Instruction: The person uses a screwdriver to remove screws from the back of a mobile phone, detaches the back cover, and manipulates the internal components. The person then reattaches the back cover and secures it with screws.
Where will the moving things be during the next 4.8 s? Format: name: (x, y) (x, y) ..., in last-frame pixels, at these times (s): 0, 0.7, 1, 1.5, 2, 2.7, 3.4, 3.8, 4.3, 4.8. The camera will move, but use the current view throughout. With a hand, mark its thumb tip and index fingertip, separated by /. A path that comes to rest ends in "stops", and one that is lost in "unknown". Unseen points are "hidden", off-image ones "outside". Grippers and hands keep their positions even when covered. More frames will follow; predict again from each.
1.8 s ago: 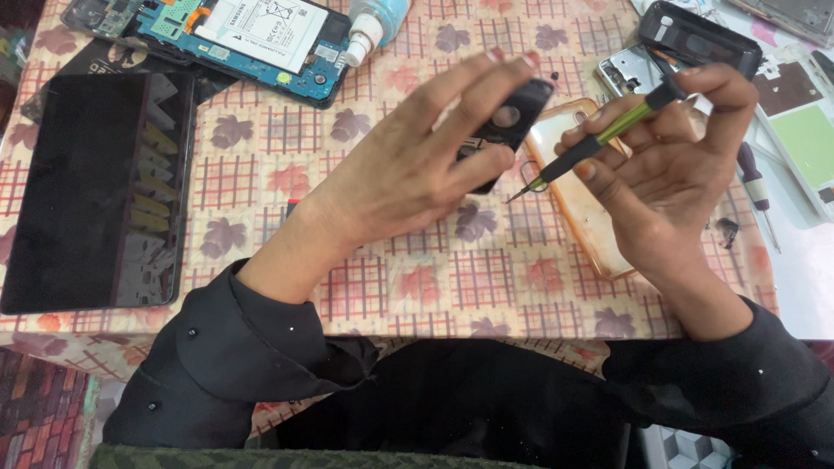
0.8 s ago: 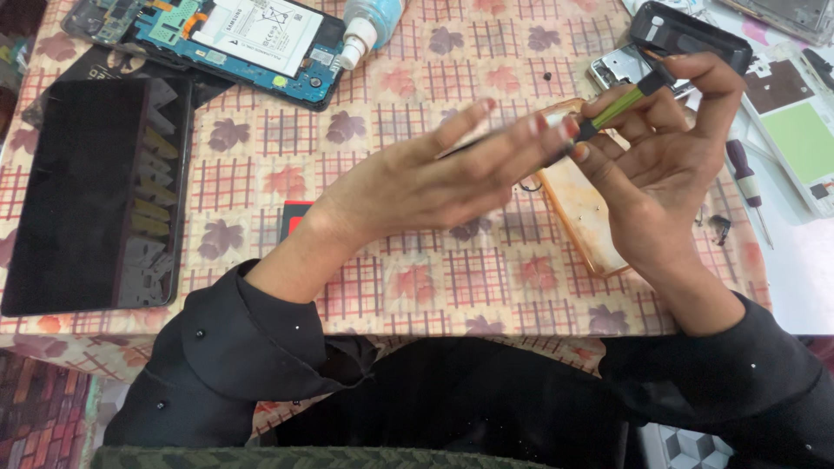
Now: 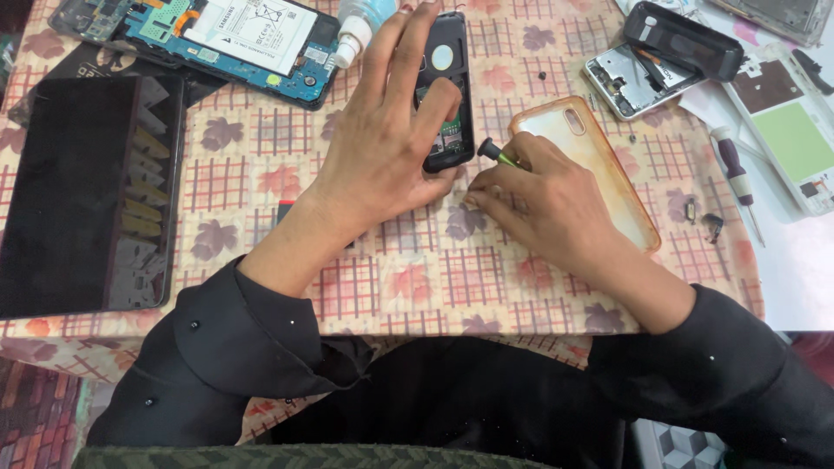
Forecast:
small black mobile phone: (443, 94) (430, 119) (446, 146) (451, 182) (447, 184) stops
green and black screwdriver: (508, 160) (601, 105) (589, 119) (562, 150) (549, 160) (535, 178) (538, 175) (537, 172) (541, 162) (559, 152)
left hand: (452, 163)/(441, 104) (456, 179)/(416, 120) (440, 224)/(431, 174) (458, 226)/(460, 206) (461, 221)/(461, 201) (459, 219)/(468, 202) (462, 220)/(468, 203) (470, 216)/(466, 202) stops
right hand: (475, 204)/(481, 187) (565, 148)/(580, 143) (616, 121)/(593, 104) (538, 174)/(625, 111) (528, 181)/(598, 130) (510, 203)/(575, 152) (537, 196)/(584, 146) (530, 198)/(580, 143) (538, 185)/(577, 137) (540, 171)/(608, 113)

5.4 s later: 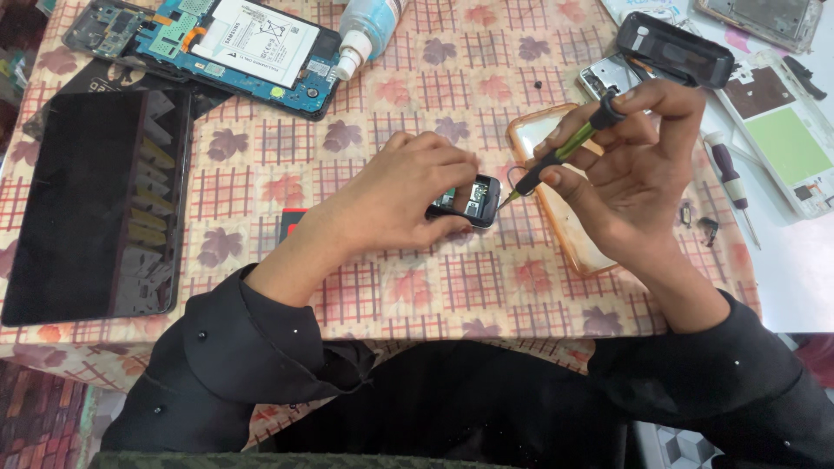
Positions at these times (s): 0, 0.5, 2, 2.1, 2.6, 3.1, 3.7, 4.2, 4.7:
small black mobile phone: (446, 197) (417, 155) (437, 132) (434, 140) (442, 153) (452, 177) (459, 185) stops
green and black screwdriver: (564, 150) (585, 133) (493, 180) (482, 179) (589, 108) (559, 142) (539, 174) (541, 176) (546, 178)
left hand: (464, 232)/(455, 201) (452, 169)/(438, 176) (471, 158)/(441, 139) (471, 150)/(437, 133) (446, 140)/(442, 122) (454, 169)/(434, 144) (479, 208)/(484, 182) stops
right hand: (550, 165)/(613, 112) (567, 147)/(641, 100) (476, 216)/(473, 202) (474, 216)/(478, 204) (574, 154)/(588, 149) (564, 159)/(561, 137) (532, 190)/(579, 134) (534, 191)/(584, 143) (539, 190)/(596, 144)

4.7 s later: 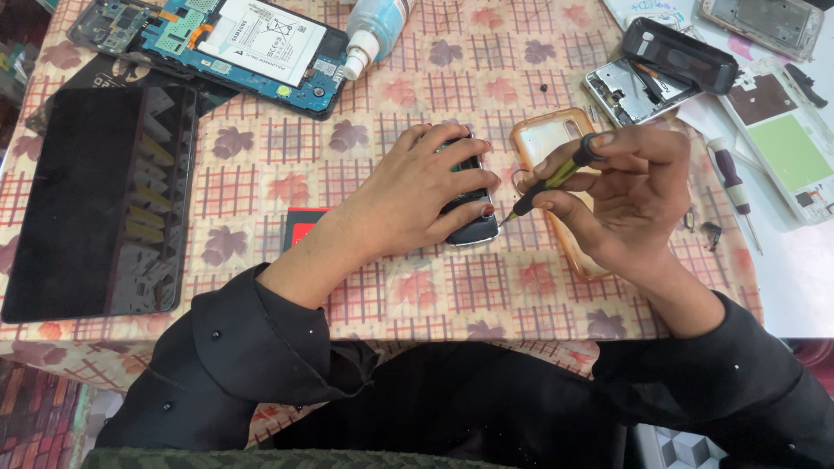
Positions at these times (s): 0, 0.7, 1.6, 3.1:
green and black screwdriver: (553, 179) (556, 184) (544, 184) (544, 195)
right hand: (545, 191)/(604, 146) (546, 201)/(613, 153) (542, 201)/(585, 150) (518, 225)/(567, 160)

